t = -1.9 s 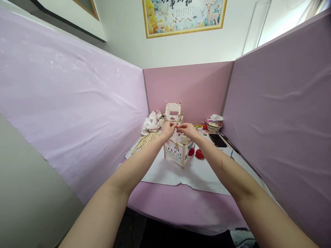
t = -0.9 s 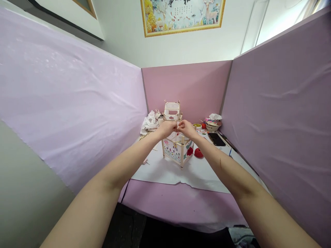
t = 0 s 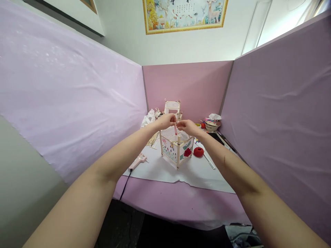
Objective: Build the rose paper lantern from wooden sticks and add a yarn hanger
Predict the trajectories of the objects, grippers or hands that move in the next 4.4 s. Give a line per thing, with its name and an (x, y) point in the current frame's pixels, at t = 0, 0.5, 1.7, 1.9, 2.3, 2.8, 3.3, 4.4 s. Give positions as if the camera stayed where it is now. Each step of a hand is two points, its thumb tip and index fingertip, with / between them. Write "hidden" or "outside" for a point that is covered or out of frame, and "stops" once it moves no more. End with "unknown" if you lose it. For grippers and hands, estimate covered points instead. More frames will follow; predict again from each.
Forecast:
rose paper lantern: (177, 147) (177, 148) (171, 138) (169, 124) (171, 108) (183, 109) (202, 120) (175, 142)
red yarn hanger loop: (175, 128) (177, 129) (174, 118) (172, 101) (171, 86) (181, 86) (199, 96) (176, 125)
left hand: (174, 124)/(175, 123) (179, 129)/(177, 126) (146, 144)/(144, 142) (153, 152)/(151, 151) (174, 140)/(169, 137) (167, 126)/(178, 125) (181, 137)/(192, 139) (165, 149)/(161, 145)
right hand: (178, 128)/(176, 127) (178, 126)/(179, 127) (170, 111)/(174, 109) (169, 89)/(172, 89) (162, 69)/(167, 68) (172, 73)/(177, 70) (192, 85)/(195, 84) (181, 116)/(179, 109)

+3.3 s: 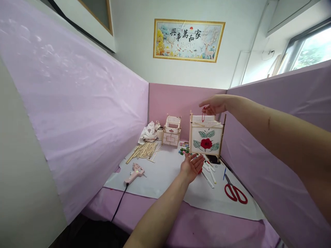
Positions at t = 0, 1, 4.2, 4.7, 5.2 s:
rose paper lantern: (206, 137) (176, 156) (176, 152) stops
red yarn hanger loop: (203, 116) (178, 139) stops
small paper lantern with cartoon drawings: (173, 124) (173, 124) hidden (232, 194) (244, 173)
wide paper lantern with stick lattice: (171, 137) (171, 137) (201, 186) (202, 194) (203, 202)
left hand: (185, 152)/(195, 155) (167, 163)/(162, 158) (200, 200)/(195, 178) unknown
right hand: (199, 107)/(201, 105) (182, 131)/(181, 124) unknown

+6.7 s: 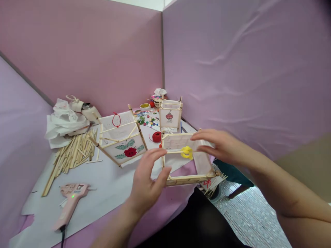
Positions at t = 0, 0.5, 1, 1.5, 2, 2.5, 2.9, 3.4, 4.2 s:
small paper lantern with cartoon drawings: (170, 116) (170, 116) (170, 116) (170, 116) (170, 116) (170, 116) (170, 116) (170, 116) (182, 103)
wide paper lantern with stick lattice: (186, 162) (186, 162) (186, 162) (186, 162) (186, 162) (186, 162) (186, 162) (186, 162) (191, 172)
yellow yarn bundle: (187, 153) (186, 150) (185, 141) (188, 139) (182, 144) (181, 140) (182, 115) (154, 68) (147, 112)
left hand: (169, 167)/(167, 152) (181, 151)/(184, 145) (190, 152)/(184, 147) (185, 144)/(184, 148) (188, 153)/(185, 144) (182, 138)/(180, 140) (182, 112)/(180, 113) (145, 140)/(143, 133) (169, 190)/(170, 184)
right hand: (200, 145)/(190, 137) (186, 151)/(185, 150) (187, 137)/(191, 143) (188, 134)/(191, 139) (185, 135)/(187, 140) (185, 135)/(186, 140) (176, 140)/(169, 125) (159, 65)/(162, 63) (191, 104)/(192, 98)

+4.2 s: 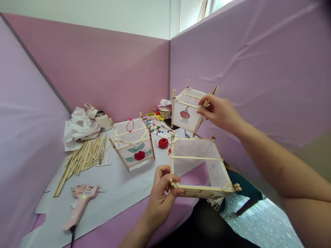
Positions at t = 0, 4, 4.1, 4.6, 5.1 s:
rose paper lantern: (133, 145) (132, 141) (133, 132) (122, 109) (122, 116)
red yarn hanger loop: (130, 125) (128, 121) (129, 112) (123, 97) (119, 104)
right hand: (197, 112)/(198, 107) (146, 128)/(145, 128) (144, 116)/(145, 117) (132, 102)/(132, 103) (129, 108)/(129, 110)

